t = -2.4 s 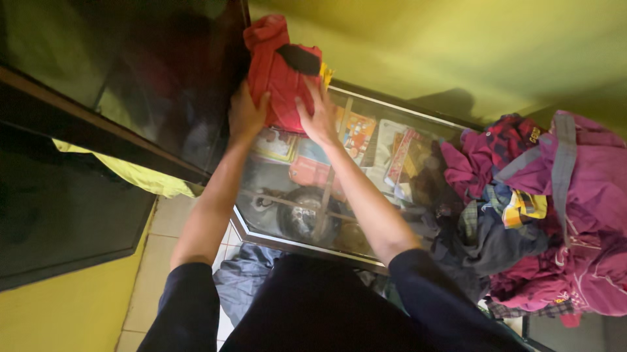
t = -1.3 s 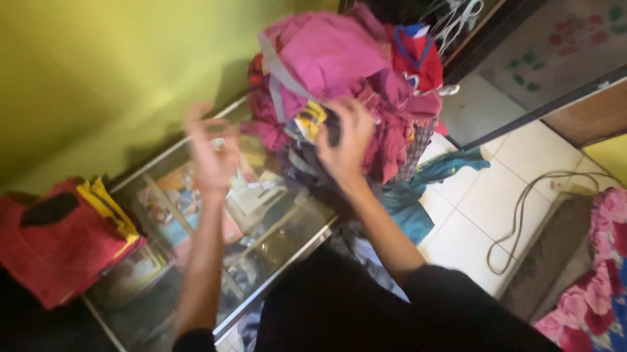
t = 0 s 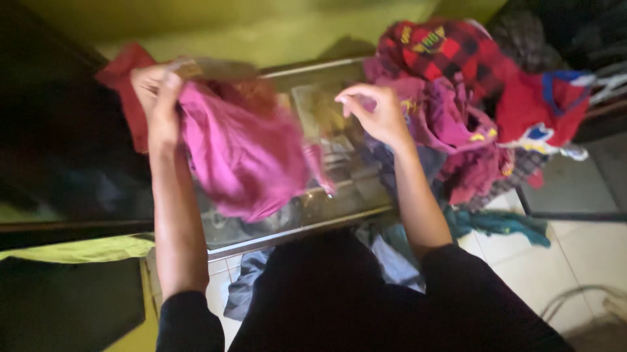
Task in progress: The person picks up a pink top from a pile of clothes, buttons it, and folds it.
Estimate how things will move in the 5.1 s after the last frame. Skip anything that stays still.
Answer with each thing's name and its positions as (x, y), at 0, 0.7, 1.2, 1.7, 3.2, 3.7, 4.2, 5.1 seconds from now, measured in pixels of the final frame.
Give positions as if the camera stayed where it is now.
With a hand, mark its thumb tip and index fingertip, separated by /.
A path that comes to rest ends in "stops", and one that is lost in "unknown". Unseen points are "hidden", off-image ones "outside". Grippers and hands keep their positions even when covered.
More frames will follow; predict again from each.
pink button-up top with grey trim: (240, 152) (264, 148) (296, 134) (297, 121) (279, 165) (273, 167) (274, 177) (267, 174)
left hand: (174, 74)/(191, 77) (276, 104)/(275, 71) (276, 119)/(246, 84) (294, 127)/(281, 109) (186, 201)/(189, 193) (290, 208)/(287, 194) (250, 214)/(254, 209) (321, 183)/(308, 160)
right hand: (341, 99)/(337, 92) (282, 129)/(291, 97) (340, 86)/(335, 77) (347, 78)/(352, 67) (367, 146)/(358, 150) (317, 176)/(331, 159) (324, 190)/(319, 189) (318, 171)/(318, 164)

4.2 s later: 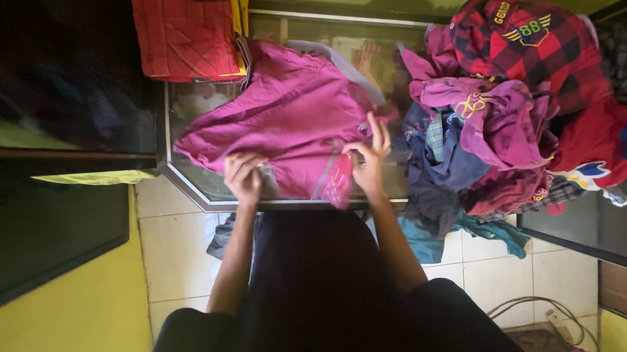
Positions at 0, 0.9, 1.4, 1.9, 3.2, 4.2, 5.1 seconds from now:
pink button-up top with grey trim: (292, 122) (289, 121) (289, 126) (358, 128) (297, 127) (303, 124) (310, 115)
left hand: (262, 162)/(268, 158) (353, 152)/(347, 123) (305, 100)/(296, 96) (343, 52)/(323, 34) (207, 127)/(207, 120) (243, 122)/(238, 115) (229, 82)/(224, 77)
right hand: (347, 154)/(342, 153) (354, 137)/(358, 129) (361, 131)/(367, 115) (492, 118)/(480, 103) (379, 117)/(386, 96) (349, 79)/(347, 63) (386, 52)/(387, 48)

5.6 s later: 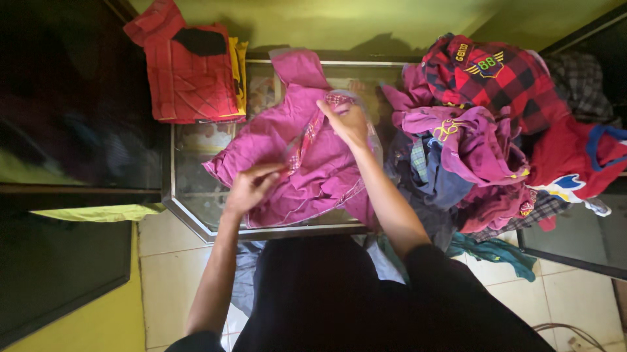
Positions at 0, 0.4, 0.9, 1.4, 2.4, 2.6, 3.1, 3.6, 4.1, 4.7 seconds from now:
pink button-up top with grey trim: (299, 152) (297, 147) (296, 147) (292, 142) (297, 145) (295, 148) (298, 155) (305, 163) (305, 164) (305, 170)
left hand: (278, 176)/(280, 166) (225, 162)/(209, 151) (228, 151)/(206, 139) (224, 149)/(212, 139) (235, 165)/(201, 148) (224, 163)/(196, 149) (293, 238)/(285, 223) (269, 207)/(264, 196) (283, 228)/(280, 197) (251, 209)/(244, 197)
right hand: (320, 106)/(331, 119) (351, 102)/(343, 96) (339, 84)/(333, 95) (344, 86)/(342, 87) (358, 114)/(356, 114) (359, 117)/(359, 115) (360, 198)/(386, 178) (412, 211)/(413, 206) (367, 187)/(359, 184) (362, 150)/(372, 138)

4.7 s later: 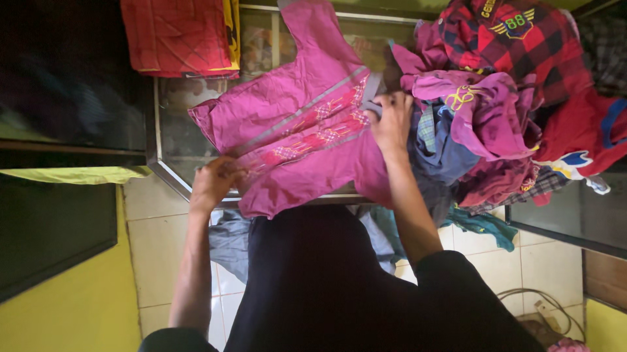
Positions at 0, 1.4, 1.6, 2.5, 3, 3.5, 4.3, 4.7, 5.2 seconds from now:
pink button-up top with grey trim: (302, 132) (303, 135) (302, 135) (306, 130) (308, 126) (306, 122) (301, 121) (290, 112) (291, 111)
left hand: (243, 172)/(236, 159) (289, 172)/(290, 164) (286, 184)/(289, 178) (327, 138)/(320, 134) (322, 137)/(326, 139) (325, 133)/(323, 126) (302, 114)/(302, 109) (291, 102)/(294, 98) (294, 99)/(298, 98)
right hand: (365, 112)/(377, 98) (355, 130)/(360, 116) (359, 133)/(362, 130) (331, 141)/(334, 139) (332, 139)/(328, 141) (330, 145)/(328, 148) (311, 112)/(313, 110) (298, 101)/(302, 98) (301, 100)/(303, 98)

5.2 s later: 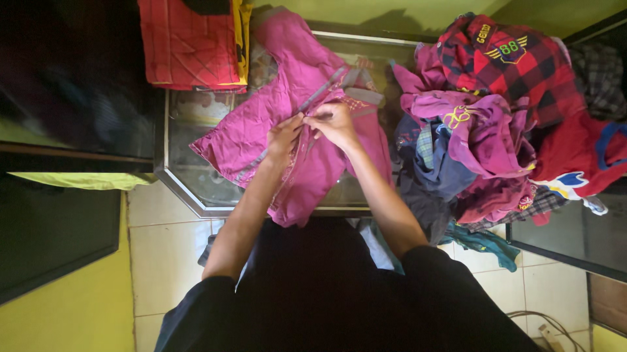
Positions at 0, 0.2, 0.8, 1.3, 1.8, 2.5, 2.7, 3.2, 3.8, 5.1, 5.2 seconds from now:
left hand: (299, 118)/(304, 116) (301, 118)/(304, 117) (295, 120)/(304, 117) (298, 124)/(307, 121) (299, 125)/(308, 122) (295, 150)/(294, 136) (292, 158)/(289, 144) (293, 179)/(287, 138) (302, 154)/(299, 149) (292, 148)/(291, 144) (292, 148)/(292, 145)
right hand: (307, 119)/(308, 117) (307, 117)/(307, 115) (310, 120)/(312, 113) (314, 122)/(312, 113) (314, 122)/(313, 117) (316, 116)/(318, 110) (314, 127)/(326, 127) (319, 161)/(321, 156) (315, 159)/(319, 156) (299, 148)/(301, 144) (300, 148)/(301, 146)

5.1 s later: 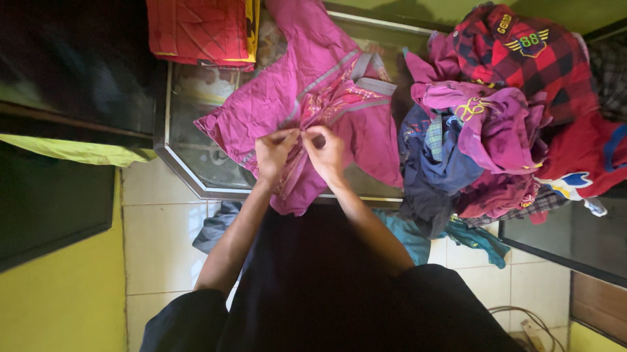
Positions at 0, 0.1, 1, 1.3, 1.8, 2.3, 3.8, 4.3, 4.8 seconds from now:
pink button-up top with grey trim: (307, 115) (307, 114) (310, 117) (309, 117) (308, 116) (308, 115) (313, 115) (316, 115) (320, 116)
left hand: (296, 133)/(295, 129) (296, 133)/(296, 130) (305, 146)/(306, 138) (303, 144)/(304, 138) (292, 141)/(299, 136) (293, 140)/(302, 137) (291, 150)/(290, 145) (299, 155)/(299, 149) (302, 143)/(302, 137)
right hand: (304, 133)/(306, 130) (305, 134)/(306, 132) (311, 137)/(308, 131) (310, 138)/(310, 131) (306, 139)/(306, 131) (309, 139)/(307, 130) (315, 152)/(318, 154) (313, 167)/(315, 163) (316, 148)/(315, 142)

